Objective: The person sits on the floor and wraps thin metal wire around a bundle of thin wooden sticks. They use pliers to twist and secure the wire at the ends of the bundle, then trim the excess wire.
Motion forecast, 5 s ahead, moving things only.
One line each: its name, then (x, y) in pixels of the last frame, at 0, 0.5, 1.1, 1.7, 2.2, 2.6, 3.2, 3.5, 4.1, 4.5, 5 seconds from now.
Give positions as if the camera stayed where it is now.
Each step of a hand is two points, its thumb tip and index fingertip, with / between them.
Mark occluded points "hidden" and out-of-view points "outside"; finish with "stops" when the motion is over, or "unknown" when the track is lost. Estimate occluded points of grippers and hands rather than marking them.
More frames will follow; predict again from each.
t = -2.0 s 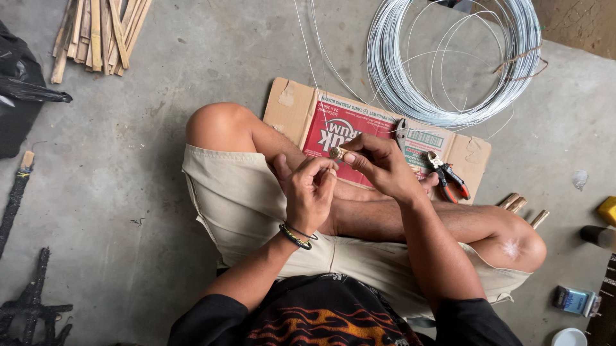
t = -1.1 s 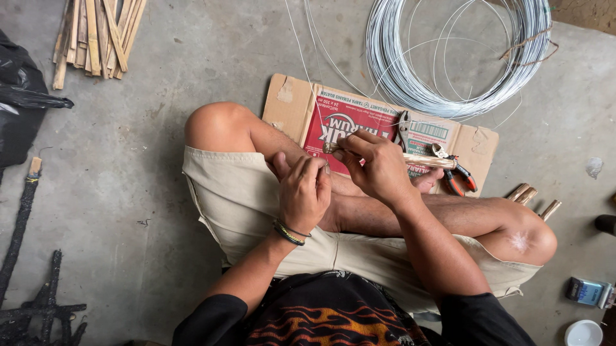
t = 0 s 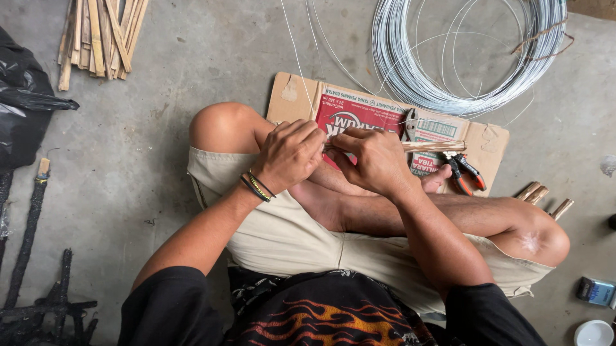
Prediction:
peeled wooden stick: (397, 147) (385, 146) (380, 147) (382, 142) (378, 130) (377, 129) (371, 134) (368, 139) (366, 145) stops
left hand: (321, 146)/(318, 142) (316, 143)/(312, 141) (325, 152)/(318, 137) (317, 145)/(311, 143) (316, 136)/(309, 139) (316, 132)/(310, 137) (311, 133)/(308, 137) (310, 135)/(309, 139) (307, 142)/(306, 148) (312, 149)/(312, 137) (311, 143)/(312, 137)
right hand: (334, 156)/(334, 146) (328, 155)/(334, 147) (332, 154)/(327, 141) (329, 158)/(325, 145) (327, 152)/(322, 141) (318, 159)/(322, 140) (325, 159)/(318, 145) (320, 159)/(322, 140) (323, 167)/(315, 146) stops

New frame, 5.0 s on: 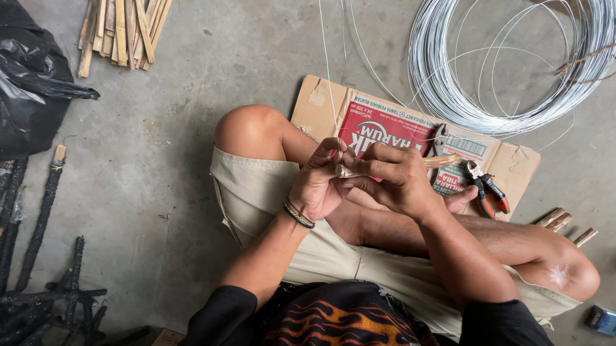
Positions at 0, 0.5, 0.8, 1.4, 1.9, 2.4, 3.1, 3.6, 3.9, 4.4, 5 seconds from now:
peeled wooden stick: (400, 165) (411, 164) (419, 164) (418, 163) (418, 164) (402, 167) (419, 165) (423, 169) (414, 168) (372, 177) (366, 175)
length of thin silver wire: (328, 73) (329, 74) (331, 73) (331, 71) (332, 72) (333, 74) (337, 72) (335, 71) (334, 70) (338, 76) (339, 36)
left hand: (338, 155)/(340, 148) (333, 148)/(333, 144) (339, 153)/(336, 145) (339, 155)/(344, 145) (339, 154)/(340, 147) (341, 158)/(344, 148) (344, 154)/(343, 156) (347, 157)/(346, 160) (346, 157)/(348, 164) (344, 164)/(350, 162) (352, 162)/(354, 160)
right hand: (348, 186)/(347, 163) (351, 181)/(347, 164) (355, 176)/(360, 166) (356, 179)/(361, 168) (357, 179)/(357, 164) (353, 186)/(359, 168) (358, 179)/(365, 168) (361, 182)/(364, 171) (357, 187)/(363, 171) (363, 192)/(368, 176) (365, 186)/(372, 174)

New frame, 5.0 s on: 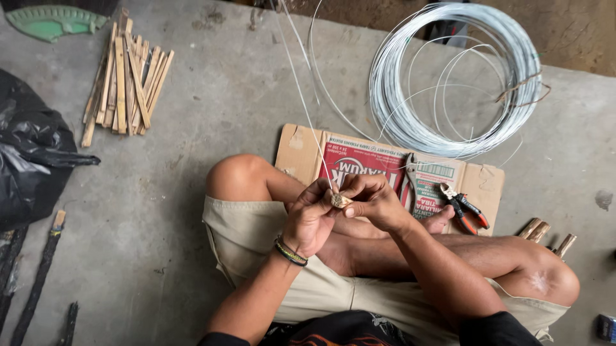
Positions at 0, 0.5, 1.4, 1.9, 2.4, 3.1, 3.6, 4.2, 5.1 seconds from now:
peeled wooden stick: (345, 203) (361, 206) (322, 219) (334, 224) (331, 212) (328, 214) (326, 212) (328, 214) (327, 206)
grey metal pliers: (408, 178) (408, 178) (416, 166) (415, 174) (409, 192) (334, 198) (336, 199) (339, 201) (348, 202)
length of thin silver wire: (300, 96) (282, 90) (274, 128) (276, 130) (289, 131) (299, 131) (299, 131) (300, 132) (304, 133)
left hand: (330, 193)/(332, 192) (315, 203)/(312, 190) (286, 207)/(278, 191) (287, 209)/(281, 196) (306, 214)/(295, 200) (317, 216)/(303, 201) (318, 217)/(304, 203) (320, 221)/(305, 206) (328, 213)/(307, 201)
right hand: (345, 212)/(349, 202) (320, 210)/(326, 201) (396, 186)/(417, 154) (412, 190)/(440, 148) (411, 207)/(415, 202) (330, 209)/(323, 186) (335, 210)/(329, 191) (339, 212)/(332, 192) (373, 208)/(361, 195)

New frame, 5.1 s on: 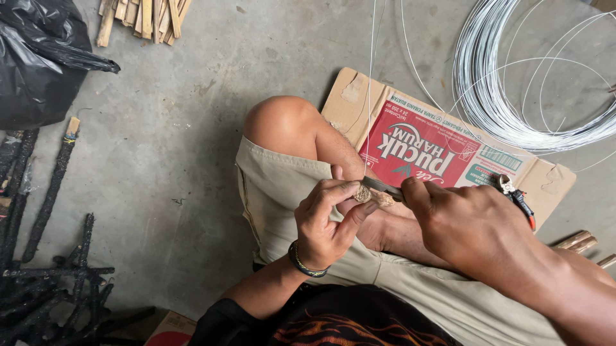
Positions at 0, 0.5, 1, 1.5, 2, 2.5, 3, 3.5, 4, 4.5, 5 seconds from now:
peeled wooden stick: (375, 197) (387, 183) (370, 197) (369, 197) (391, 184) (394, 191) (393, 210) (409, 225) (409, 233) (412, 231) (416, 234)
grey metal pliers: (399, 194) (428, 204) (399, 187) (398, 190) (426, 194) (417, 184) (390, 189) stops
length of thin silver wire: (370, 90) (395, 82) (364, 84) (365, 85) (392, 83) (382, 81) (360, 85) stops
left hand: (372, 203)/(353, 186) (401, 208)/(391, 196) (371, 208)/(354, 192) (372, 206)/(357, 193) (398, 198)/(390, 187) (389, 201)/(379, 187) (360, 209)/(350, 186) stops
right hand: (429, 210)/(418, 190) (486, 243)/(489, 225) (407, 194)/(397, 172) (406, 197)/(400, 176) (471, 210)/(464, 192) (460, 208)/(454, 181) (403, 206)/(387, 181) (396, 211)/(389, 187) (397, 215)/(389, 194) (388, 211)/(393, 188) (400, 206)/(391, 183)

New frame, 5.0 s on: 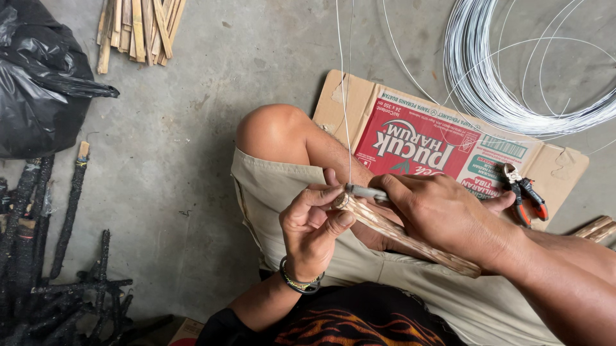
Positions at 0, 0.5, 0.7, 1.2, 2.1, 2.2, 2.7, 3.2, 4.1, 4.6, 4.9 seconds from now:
peeled wooden stick: (408, 238) (407, 235) (405, 232) (394, 224) (395, 221) (394, 221) (396, 224) (389, 216) (382, 183) (379, 178) (375, 185)
grey metal pliers: (384, 196) (387, 192) (384, 194) (381, 196) (384, 194) (384, 195) (384, 194) (391, 189) (404, 177) (426, 165) (442, 145)
length of thin silver wire: (344, 92) (346, 94) (344, 94) (342, 95) (345, 96) (345, 96) (345, 95) (345, 95) (352, 84) (330, 68) (305, 63)
left hand: (349, 215)/(341, 194) (351, 216)/(342, 194) (350, 215)/(340, 195) (349, 217)/(337, 197) (350, 213)/(339, 193) (350, 214)/(339, 192) (350, 214)/(339, 194) (350, 214)/(340, 191) (371, 190)/(360, 169) (351, 173)/(346, 162) (318, 179)/(316, 170)
right hand: (394, 209)/(384, 186) (398, 213)/(389, 187) (393, 208)/(394, 191) (385, 216)/(398, 194) (393, 208)/(396, 191) (390, 208)/(397, 191) (400, 208)/(399, 186) (405, 206)/(396, 181) (387, 194)/(406, 183) (413, 178)/(423, 167) (432, 149)/(449, 134)

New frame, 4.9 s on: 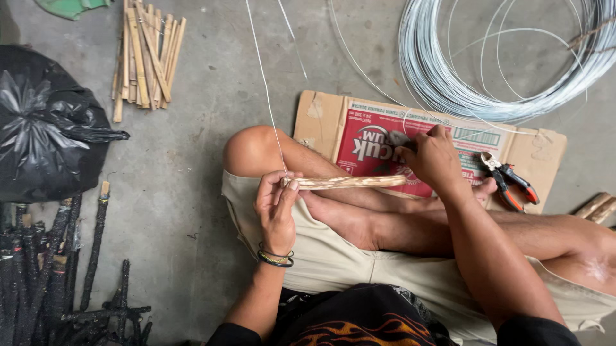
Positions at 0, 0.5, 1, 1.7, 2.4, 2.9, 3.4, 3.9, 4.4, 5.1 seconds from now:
peeled wooden stick: (345, 183) (339, 189) (341, 145) (347, 151) (343, 148) (334, 151) (331, 154) (337, 156) stops
grey metal pliers: (406, 143) (406, 151) (406, 160) stops
length of thin silver wire: (266, 88) (261, 87) (252, 86) (258, 89) (258, 91) (246, 96) (254, 96) (259, 93) stops
left hand: (293, 184)/(291, 177) (287, 188)/(287, 181) (276, 177)/(273, 172) (277, 173)/(276, 168) (275, 166)/(275, 166) (278, 157)/(251, 140) (397, 138)/(383, 132) (410, 137)/(389, 144) (405, 132)/(385, 149) (404, 135)/(395, 145)
right hand: (399, 148)/(412, 133) (312, 106)/(305, 91) (431, 74)/(427, 79) (424, 133)/(414, 114) (416, 133)/(406, 124) (407, 137)/(395, 128) (401, 142)/(391, 138) (413, 144)/(404, 140) (411, 150)/(404, 142) (404, 144)/(402, 146)

